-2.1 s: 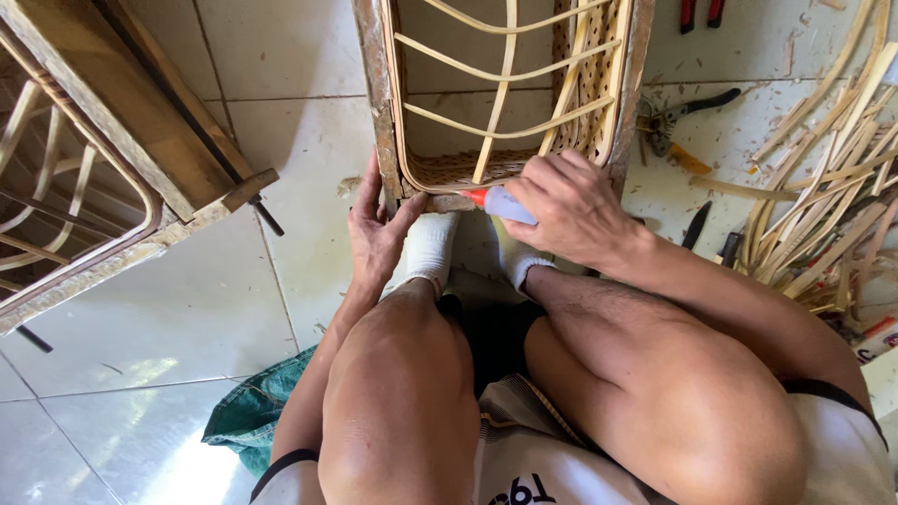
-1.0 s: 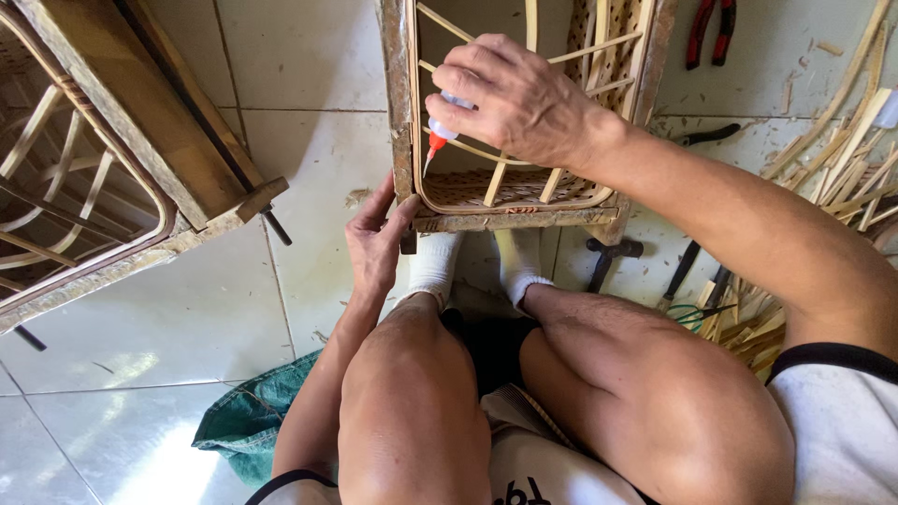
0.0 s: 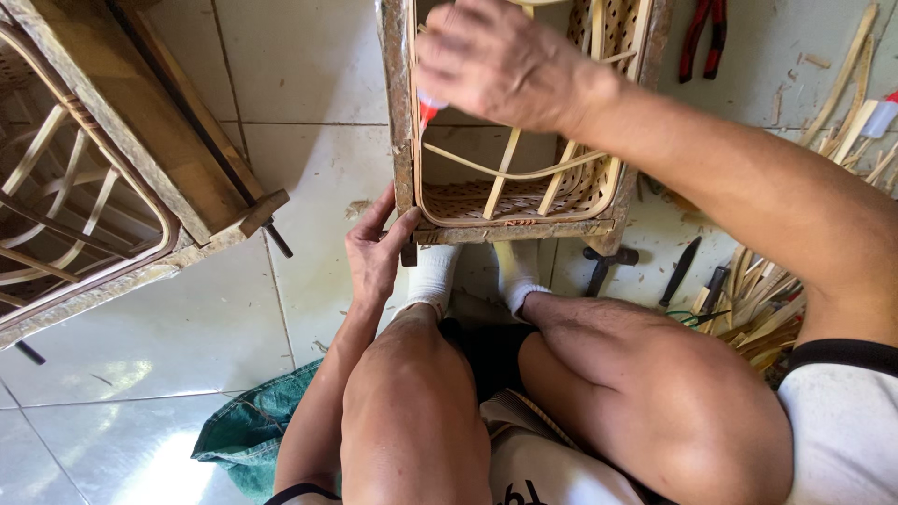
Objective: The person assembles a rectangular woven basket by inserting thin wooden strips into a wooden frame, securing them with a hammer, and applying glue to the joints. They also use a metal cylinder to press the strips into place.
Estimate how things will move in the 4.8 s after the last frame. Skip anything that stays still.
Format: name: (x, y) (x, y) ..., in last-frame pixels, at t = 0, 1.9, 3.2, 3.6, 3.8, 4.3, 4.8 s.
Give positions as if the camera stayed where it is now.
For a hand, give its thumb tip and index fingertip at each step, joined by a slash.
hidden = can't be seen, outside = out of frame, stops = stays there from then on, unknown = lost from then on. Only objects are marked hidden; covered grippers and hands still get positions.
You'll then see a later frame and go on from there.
small glue bottle with red nozzle: (431, 102) (426, 4) hidden hidden hidden outside outside
woven basket in wooden frame: (522, 98) (515, 95) (505, 93) (501, 93) (500, 84) stops
left hand: (413, 216)/(397, 181) (412, 227)/(395, 192) (407, 234)/(393, 200) stops
right hand: (430, 59)/(438, 58) outside unknown

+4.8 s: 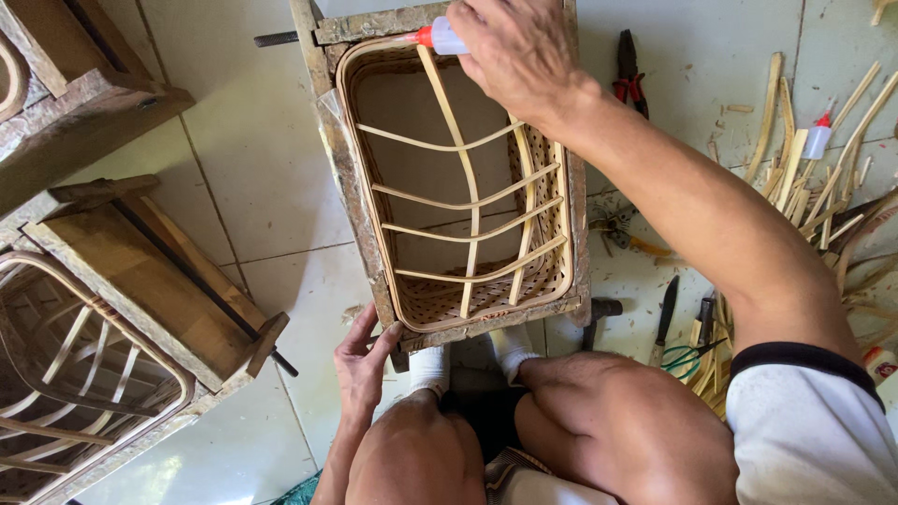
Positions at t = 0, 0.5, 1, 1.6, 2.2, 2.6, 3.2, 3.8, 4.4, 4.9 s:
small glue bottle with red nozzle: (446, 36) (453, 31) (502, 24) (569, 43) (565, 134) (570, 187) (572, 222) (570, 246) (562, 260) (564, 296)
woven basket in wooden frame: (455, 178) (452, 180) (446, 179) (426, 172) (424, 164) (423, 162) (423, 161) (425, 149) (418, 138) (414, 135)
left hand: (396, 330)/(379, 297) (394, 329)/(376, 298) (388, 329)/(369, 301) (374, 329)/(358, 305) (369, 333)/(355, 300) (371, 332)/(358, 298) (372, 326)/(358, 289) (368, 319)/(357, 282) (359, 316)/(353, 284) (352, 312)/(348, 285)
right hand: (473, 42)/(470, 15) (481, 32)/(479, 16) (530, 29)/(527, 2) (570, 66)/(580, 35) (570, 134)/(559, 146) (571, 183)/(561, 189) (574, 220)/(563, 219) (571, 247)/(561, 245) (561, 261)/(555, 263) (561, 296)/(561, 304)

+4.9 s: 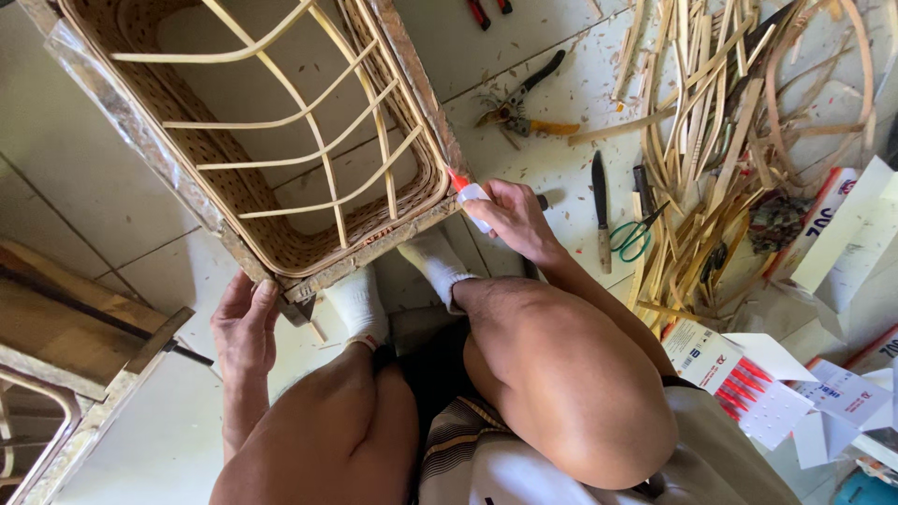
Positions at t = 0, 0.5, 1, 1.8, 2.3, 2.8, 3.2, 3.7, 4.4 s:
small glue bottle with red nozzle: (474, 203) (483, 217) (468, 203) (447, 214) (437, 220) (419, 230) (407, 239) (388, 248) (302, 182)
woven basket in wooden frame: (264, 81) (279, 97) (289, 102) (306, 119) (316, 124) (328, 125) (332, 126) (337, 125) (343, 117)
left hand: (268, 288)/(257, 263) (310, 280)/(278, 261) (311, 277)/(278, 256) (319, 276)/(281, 255) (326, 278)/(282, 252) (333, 284)/(277, 250) (336, 282)/(280, 250) (341, 281)/(281, 250) (308, 272)/(280, 246)
right hand: (469, 203)/(476, 213) (481, 231)/(483, 198) (480, 214)/(469, 184) (464, 219)/(449, 193) (449, 226)/(437, 200) (438, 236)/(422, 213) (415, 244)/(405, 219) (398, 252)/(392, 229) (304, 166)/(286, 161)

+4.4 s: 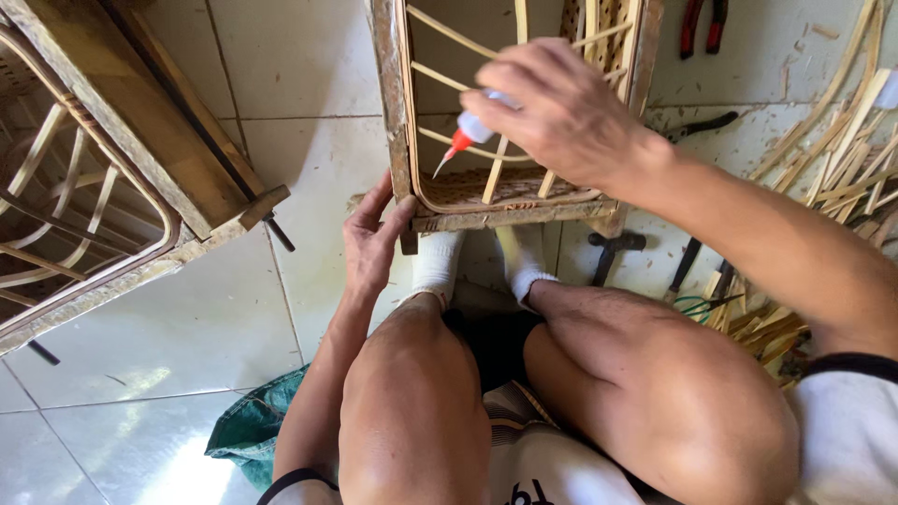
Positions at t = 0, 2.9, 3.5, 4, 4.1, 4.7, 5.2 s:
small glue bottle with red nozzle: (478, 122) outside outside outside outside outside (629, 29)
woven basket in wooden frame: (519, 77) (498, 69) (494, 71) (481, 73) (477, 71) (453, 64) (443, 60)
left hand: (411, 206)/(391, 170) (409, 228)/(396, 189) (405, 230)/(392, 191) (397, 231)/(382, 191) (395, 231)/(382, 191) (373, 236)/(364, 202) (364, 234)/(356, 202)
right hand: (489, 108)/(477, 95) outside outside outside outside outside (633, 27)/(612, 51)

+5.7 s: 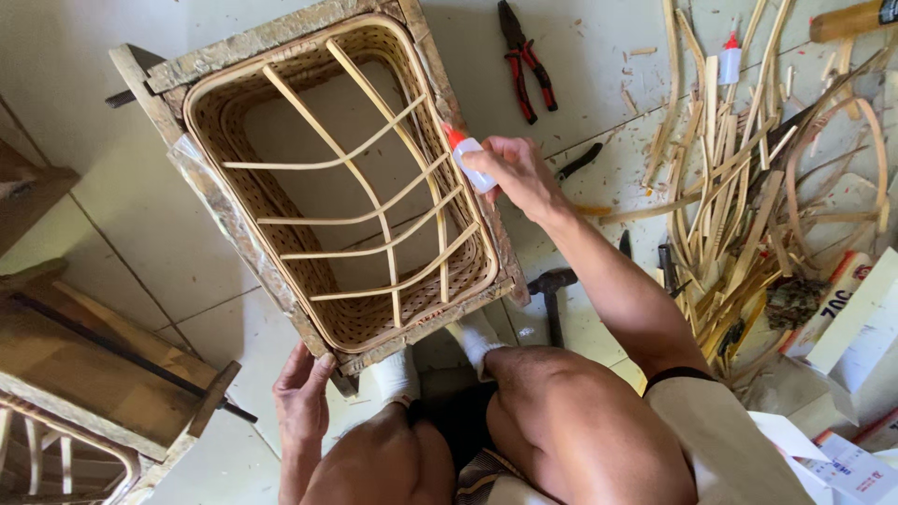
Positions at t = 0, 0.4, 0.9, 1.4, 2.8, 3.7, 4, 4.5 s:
small glue bottle with red nozzle: (473, 161) (482, 187) (447, 100) (448, 107) (594, 77) (594, 77) hidden hidden
woven basket in wooden frame: (342, 182) (340, 179) (346, 182) (346, 183) (347, 200) (326, 151) (306, 167) (320, 154)
knife with dark blade and wooden handle: (624, 245) (624, 245) (624, 245) (624, 245) (624, 245) (624, 245) (624, 245) (620, 284)
left hand: (328, 361)/(312, 331) (324, 354)/(311, 325) (328, 353)/(313, 324) (328, 352)/(312, 323) (107, 93)/(164, 72) (317, 324)/(300, 293) (338, 321)/(321, 310) (322, 346)/(303, 321)
right hand: (470, 156)/(471, 168) (478, 182)/(477, 187) (446, 98)/(452, 114) (446, 105)/(451, 118) (412, 9)/(394, 64) (470, 273)/(483, 263) (465, 276)/(466, 253) (615, 246)/(627, 250)

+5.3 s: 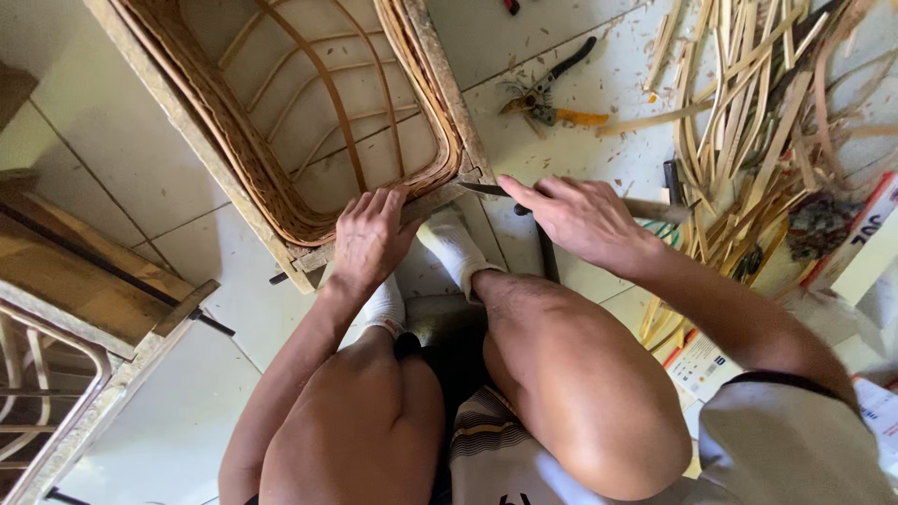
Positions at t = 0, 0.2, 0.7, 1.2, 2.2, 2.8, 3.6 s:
woven basket in wooden frame: (302, 84) (305, 87) (306, 84) (311, 81) (316, 84) (317, 99) (355, 97)
knife with dark blade and wooden handle: (575, 201) (584, 186) (575, 197) (585, 189) (561, 205) (532, 192) (421, 286)
left hand: (418, 225)/(403, 188) (437, 216)/(422, 162) (437, 201)/(440, 159) (441, 195)/(441, 160) (439, 196)/(445, 161) (310, 226)/(282, 195) (331, 217)/(280, 192)
right hand: (537, 206)/(504, 174) (542, 195)/(499, 165) (537, 200)/(497, 164) (569, 190)/(514, 156) (512, 175)/(527, 174) (498, 182)/(464, 145) (385, 269)/(367, 231)

